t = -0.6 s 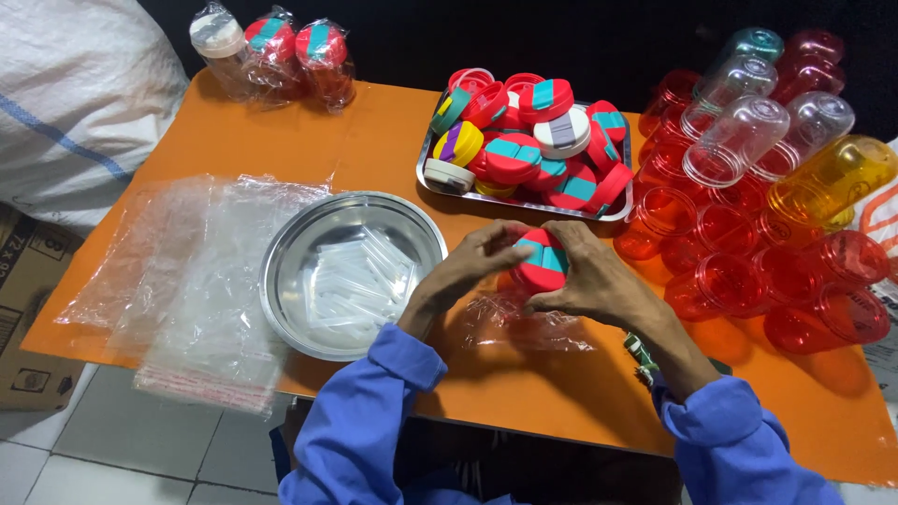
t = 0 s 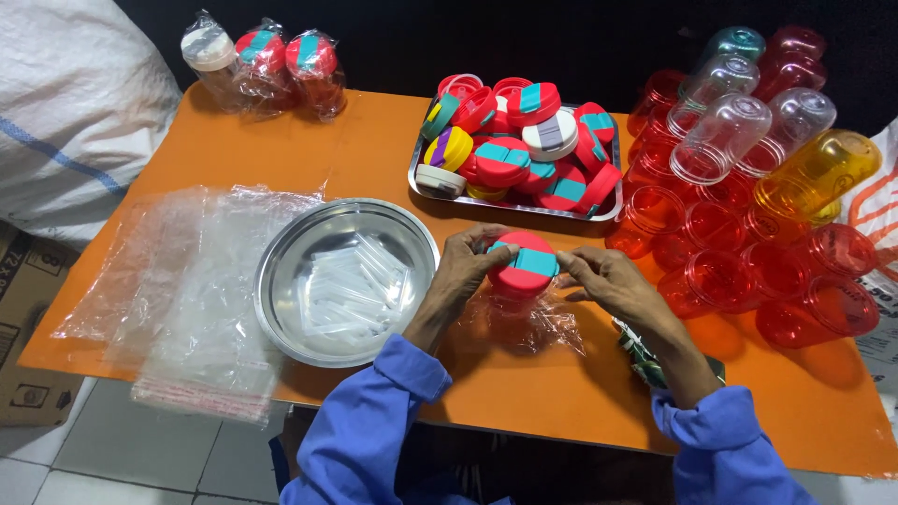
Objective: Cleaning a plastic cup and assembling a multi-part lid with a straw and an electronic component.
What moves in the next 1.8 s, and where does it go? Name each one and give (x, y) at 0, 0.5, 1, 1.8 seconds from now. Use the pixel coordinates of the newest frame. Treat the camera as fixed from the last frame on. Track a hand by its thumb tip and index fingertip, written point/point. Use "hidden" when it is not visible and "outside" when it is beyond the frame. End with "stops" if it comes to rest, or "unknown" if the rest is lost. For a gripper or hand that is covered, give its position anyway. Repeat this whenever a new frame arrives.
clear plastic bag: (525, 314) (528, 314) (528, 296) (506, 293)
left hand: (517, 251)/(510, 230) (503, 227)/(515, 227) (501, 214)/(510, 218) (511, 203)/(520, 203)
right hand: (554, 256)/(552, 257) (572, 256)/(563, 267) (581, 246)/(577, 247) (535, 306)/(518, 223)

